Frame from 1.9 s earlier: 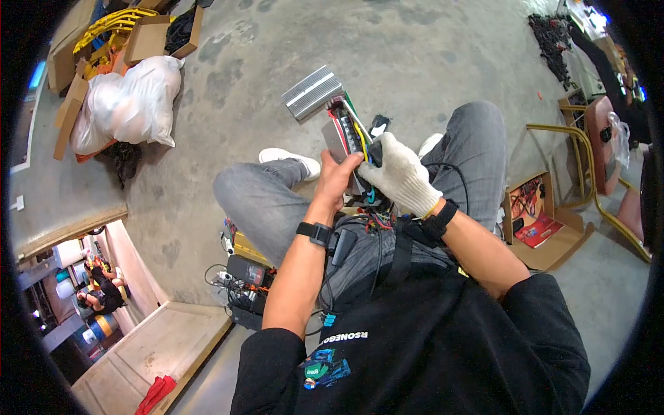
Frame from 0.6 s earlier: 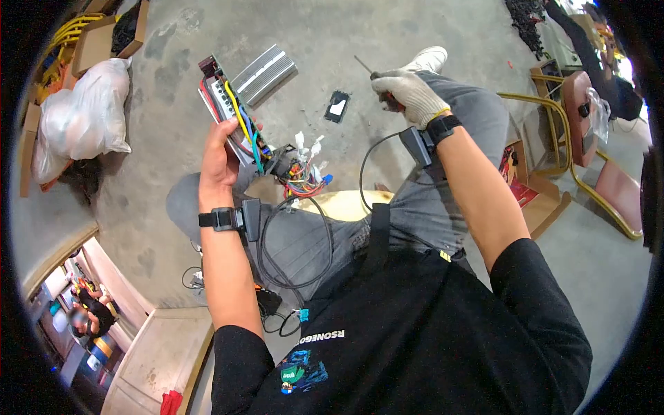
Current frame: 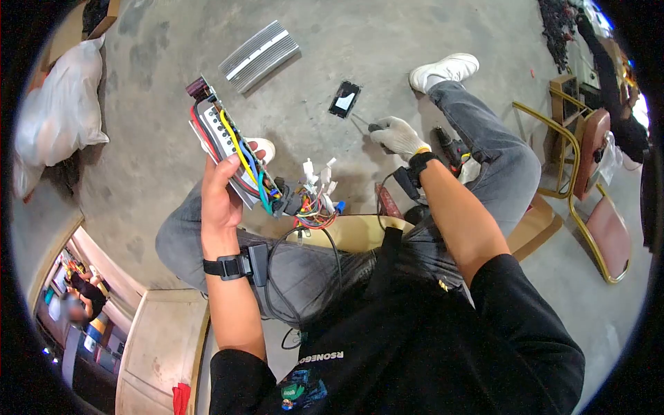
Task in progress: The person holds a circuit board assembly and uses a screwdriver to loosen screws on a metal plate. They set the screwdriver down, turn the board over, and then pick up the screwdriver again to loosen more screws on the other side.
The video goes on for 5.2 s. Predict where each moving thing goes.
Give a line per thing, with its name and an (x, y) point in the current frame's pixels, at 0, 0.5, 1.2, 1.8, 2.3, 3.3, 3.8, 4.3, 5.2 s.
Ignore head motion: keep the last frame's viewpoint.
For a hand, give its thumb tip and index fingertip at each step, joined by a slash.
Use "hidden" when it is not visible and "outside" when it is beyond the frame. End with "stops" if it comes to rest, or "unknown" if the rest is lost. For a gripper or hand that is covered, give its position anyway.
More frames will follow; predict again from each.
circuit board assembly with metal plate and colored wires: (232, 154) (233, 152) (236, 154) (237, 153) (236, 154) (248, 148) (262, 146) (261, 151) (260, 161)
red and black screwdriver: (376, 129) (360, 132) (374, 133) (397, 131) (380, 102) (388, 113) (382, 139) (386, 185) (387, 201)
left hand: (229, 155)/(241, 136) (233, 155)/(238, 134) (233, 159)/(236, 137) (234, 156)/(237, 136) (235, 156)/(237, 137) (239, 160)/(268, 126) (253, 158)/(276, 123) unknown
right hand: (372, 135)/(374, 134) (358, 139)/(360, 142) (374, 134)/(375, 139) (391, 133)/(398, 146) (378, 104)/(381, 113) (391, 117)/(391, 129) (392, 146)/(386, 149) (405, 201)/(385, 183) (401, 217)/(384, 195)

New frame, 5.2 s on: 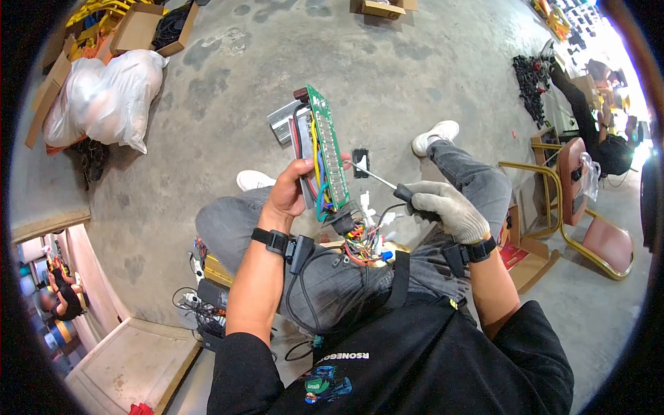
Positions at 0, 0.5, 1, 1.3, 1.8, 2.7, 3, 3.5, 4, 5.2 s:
red and black screwdriver: (406, 194) (400, 192) (400, 193) (401, 191) (401, 190) (387, 176) (388, 175) (395, 172) (412, 176) (348, 182)
left hand: (309, 160)/(334, 143) (312, 161)/(336, 146) (314, 162)/(334, 147) (315, 163)/(335, 148) (318, 163)/(338, 150) (322, 167)/(339, 153) (321, 167)/(338, 152) (321, 165)/(336, 150) (326, 159)/(331, 161) (333, 164)/(334, 164)
right hand: (417, 201)/(403, 195) (411, 203)/(400, 189) (411, 204)/(400, 189) (412, 203)/(401, 189) (410, 204)/(404, 185) (406, 193)/(406, 162) (408, 189)/(409, 162) (415, 188)/(418, 161) (443, 189)/(448, 157) (383, 196)/(358, 179)

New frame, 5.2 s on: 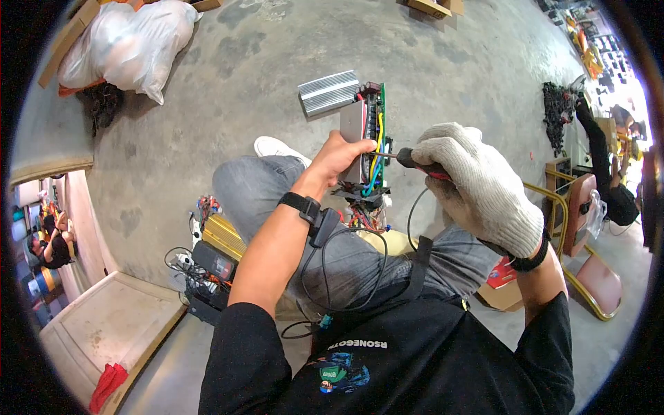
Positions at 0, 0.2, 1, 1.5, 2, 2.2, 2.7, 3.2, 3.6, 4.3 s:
right hand: (438, 179)/(423, 156) (439, 177)/(422, 156) (443, 176)/(432, 153) (438, 160)/(438, 132) (445, 164)/(434, 140) (441, 163)/(432, 138) (442, 169)/(427, 141) (445, 173)/(431, 138) (437, 168)/(433, 125) (436, 178)/(429, 138)

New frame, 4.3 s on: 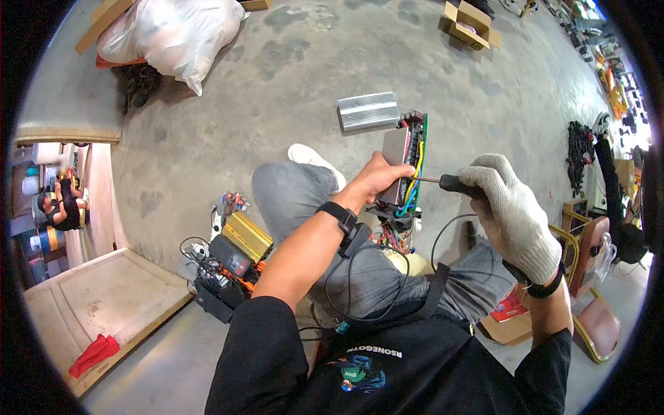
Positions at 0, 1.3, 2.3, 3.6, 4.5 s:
right hand: (468, 207)/(468, 171) (477, 206)/(478, 173) (469, 211)/(475, 184) (471, 206)/(475, 181) (472, 212)/(480, 179)

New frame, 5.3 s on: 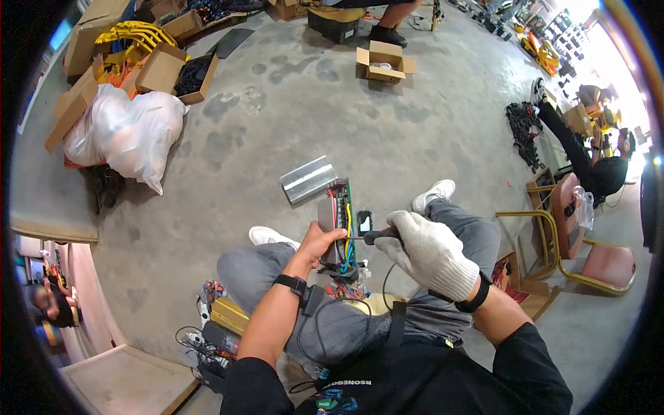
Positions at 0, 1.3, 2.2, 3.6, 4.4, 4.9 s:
circuit board assembly with metal plate and colored wires: (339, 229) (338, 226) (340, 224) (340, 211) (309, 215) (310, 219)
red and black screwdriver: (373, 238) (375, 238) (365, 228) (360, 215) (405, 216) (388, 237)
left hand: (346, 229)/(334, 224) (344, 228)/(341, 226) (345, 227)/(337, 222) (346, 224)/(338, 217) (311, 219)/(313, 218) (312, 222)/(312, 218)
right hand: (398, 247)/(388, 220) (398, 249)/(387, 234) (352, 242)/(364, 230) (350, 230)/(362, 226) (403, 217)/(402, 230) (387, 239)/(389, 249)

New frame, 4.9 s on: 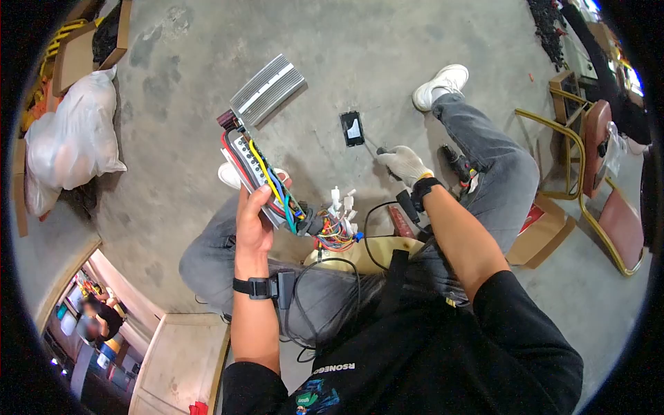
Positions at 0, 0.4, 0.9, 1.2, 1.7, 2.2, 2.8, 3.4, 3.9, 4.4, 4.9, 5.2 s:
circuit board assembly with metal plate and colored wires: (261, 176) (258, 178) (257, 178) (256, 178) (257, 181) (280, 169) (259, 206) (245, 207) (243, 203) (246, 203) stops
red and black screwdriver: (383, 154) (362, 155) (368, 145) (368, 165) (364, 177) (365, 172) (388, 200) (414, 197) (410, 189) (386, 164) (371, 157) (360, 159)
left hand: (262, 186)/(267, 167) (263, 187)/(270, 170) (261, 185)/(268, 171) (262, 187)/(266, 171) (264, 188)/(261, 171) (296, 179)/(282, 171) (269, 223)/(268, 190) (249, 218)/(249, 189) (245, 212)/(243, 190) (257, 216)/(247, 191) stops
right hand: (382, 157)/(385, 168) (359, 160)/(363, 168) (366, 147)/(373, 158) (365, 167)/(372, 178) (357, 180)/(361, 184) (362, 172)/(364, 172) (386, 202)/(389, 202) (406, 202)/(410, 202) (405, 190)/(409, 201) (385, 167)/(390, 178) (370, 163)/(376, 171) (360, 166)/(366, 170)

